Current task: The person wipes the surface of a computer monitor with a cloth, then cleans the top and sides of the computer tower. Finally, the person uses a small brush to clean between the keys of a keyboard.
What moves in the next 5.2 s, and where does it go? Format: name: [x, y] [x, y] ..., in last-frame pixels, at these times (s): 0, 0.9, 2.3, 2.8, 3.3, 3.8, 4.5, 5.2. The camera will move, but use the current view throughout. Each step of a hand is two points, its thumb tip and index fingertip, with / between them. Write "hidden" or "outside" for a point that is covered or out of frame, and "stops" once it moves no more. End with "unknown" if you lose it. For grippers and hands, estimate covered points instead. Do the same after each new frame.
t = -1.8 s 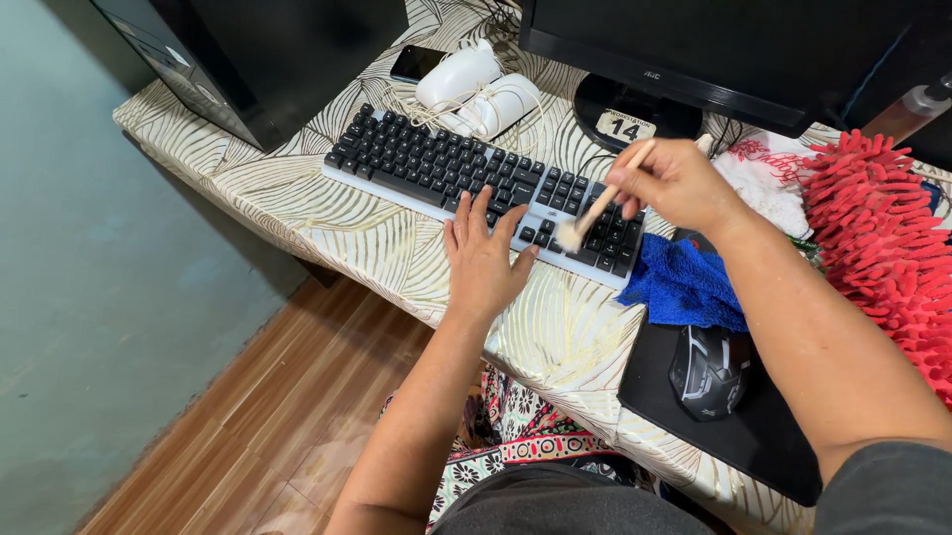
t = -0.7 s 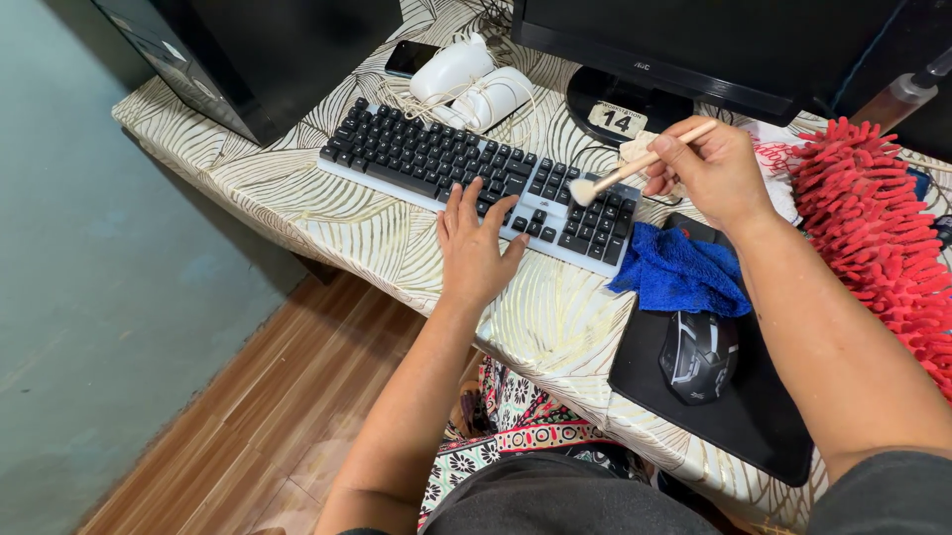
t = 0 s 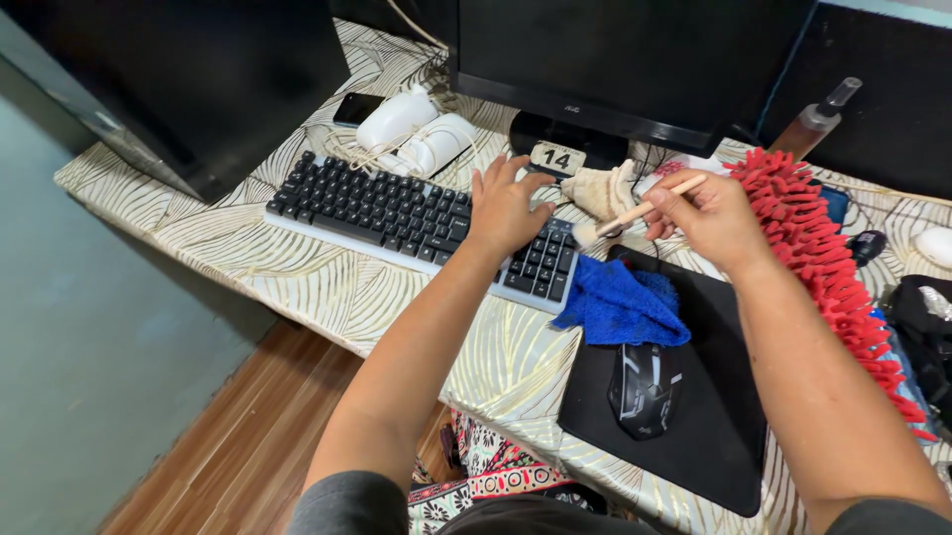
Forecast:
small wooden-handled brush: [640, 210] [625, 199] [589, 219] [600, 209] [608, 231] [605, 230] [630, 219] [630, 220]
beige cloth: [599, 190] [485, 167] [448, 287] [451, 289] [478, 292] [449, 292] [500, 300] [496, 299]
left hand: [551, 209]/[550, 181] [462, 147]/[466, 152] [481, 319]/[484, 282] [485, 321]/[487, 284] [508, 330]/[514, 291] [485, 326]/[492, 289] [526, 342]/[545, 305] [525, 337]/[542, 300]
right hand: [652, 197]/[647, 200] [639, 190]/[634, 197] [598, 206]/[595, 207] [609, 199]/[609, 203] [619, 218]/[619, 223] [616, 217]/[615, 222] [638, 203]/[641, 210] [638, 203]/[640, 211]

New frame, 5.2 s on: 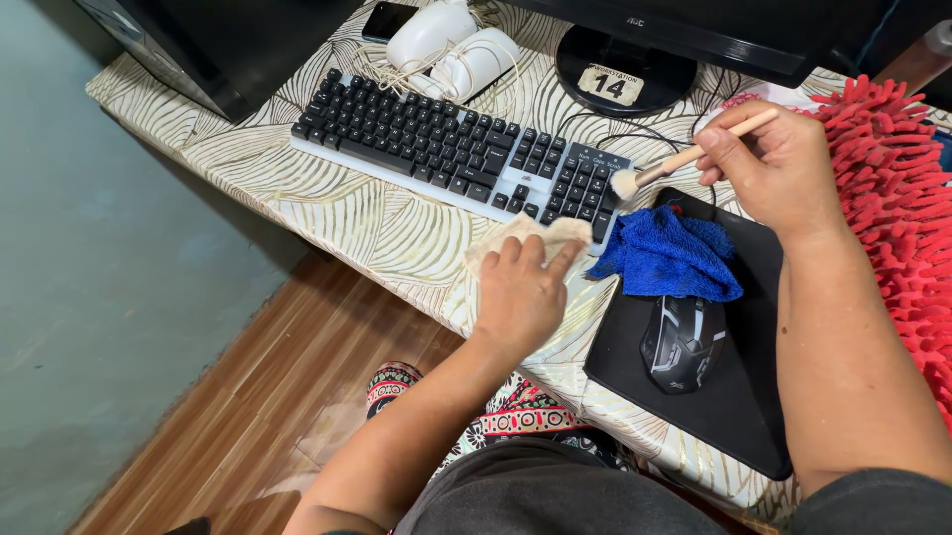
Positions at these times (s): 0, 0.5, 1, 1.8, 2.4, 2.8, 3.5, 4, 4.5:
small wooden-handled brush: [692, 153] [712, 141] [731, 132] [694, 215] [690, 218] [693, 215] [696, 211] [700, 211] [704, 202]
beige cloth: [530, 236] [540, 242] [565, 244] [626, 257] [629, 239] [636, 234] [636, 234] [642, 236] [658, 218]
white keyboard with black keys: [457, 156] [457, 156] [457, 156] [457, 156] [457, 156] [457, 156] [433, 166] [434, 169] [439, 144]
left hand: [556, 280]/[579, 241] [563, 287]/[588, 251] [579, 275]/[590, 253] [623, 246]/[618, 221] [537, 251]/[535, 213] [541, 253]/[529, 197] [520, 244]/[484, 186] [512, 240]/[463, 187] [507, 231]/[461, 171]
right hand: [704, 132]/[705, 143] [723, 120]/[727, 127] [741, 111]/[740, 122] [654, 228]/[645, 218] [635, 186]/[644, 162] [637, 183]/[635, 168] [623, 182]/[611, 173] [611, 179]/[604, 184] [631, 157]/[629, 143]

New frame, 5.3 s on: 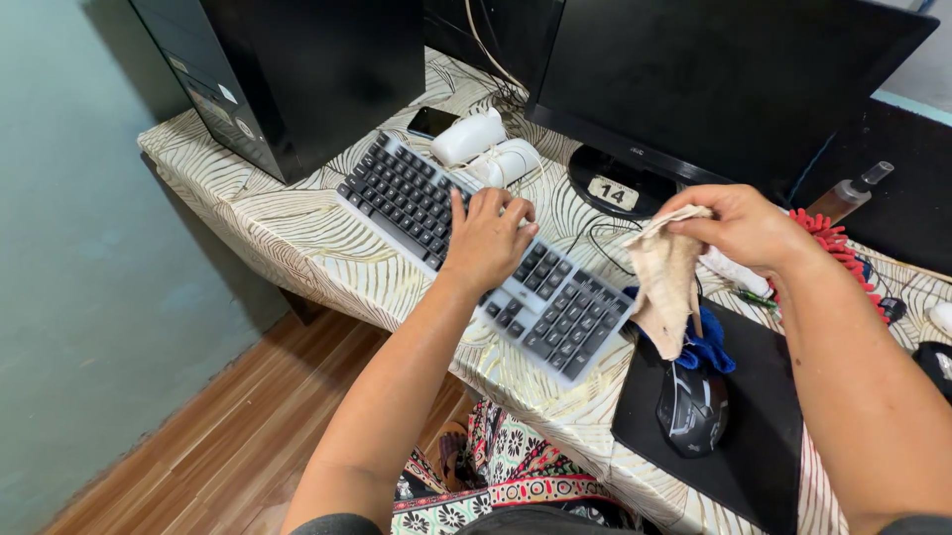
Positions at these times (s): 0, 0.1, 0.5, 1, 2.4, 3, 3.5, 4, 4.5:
beige cloth: [663, 278] [648, 292] [627, 311] [628, 316] [635, 277] [642, 279] [658, 288] [666, 310] [655, 298]
white keyboard with black keys: [485, 256] [481, 266] [470, 267] [482, 270] [506, 233] stops
left hand: [534, 228]/[530, 217] [528, 228]/[525, 220] [512, 238]/[507, 226] [494, 257]/[469, 233] [549, 222]/[535, 199] [553, 267]/[540, 202] [546, 278]/[541, 203] stops
right hand: [667, 230]/[656, 224] [654, 238]/[643, 236] [599, 277]/[592, 278] [581, 276]/[579, 291] [606, 234]/[624, 219] [612, 241]/[621, 237] [636, 253]/[642, 248] [662, 271]/[665, 265] [640, 262]/[644, 254]

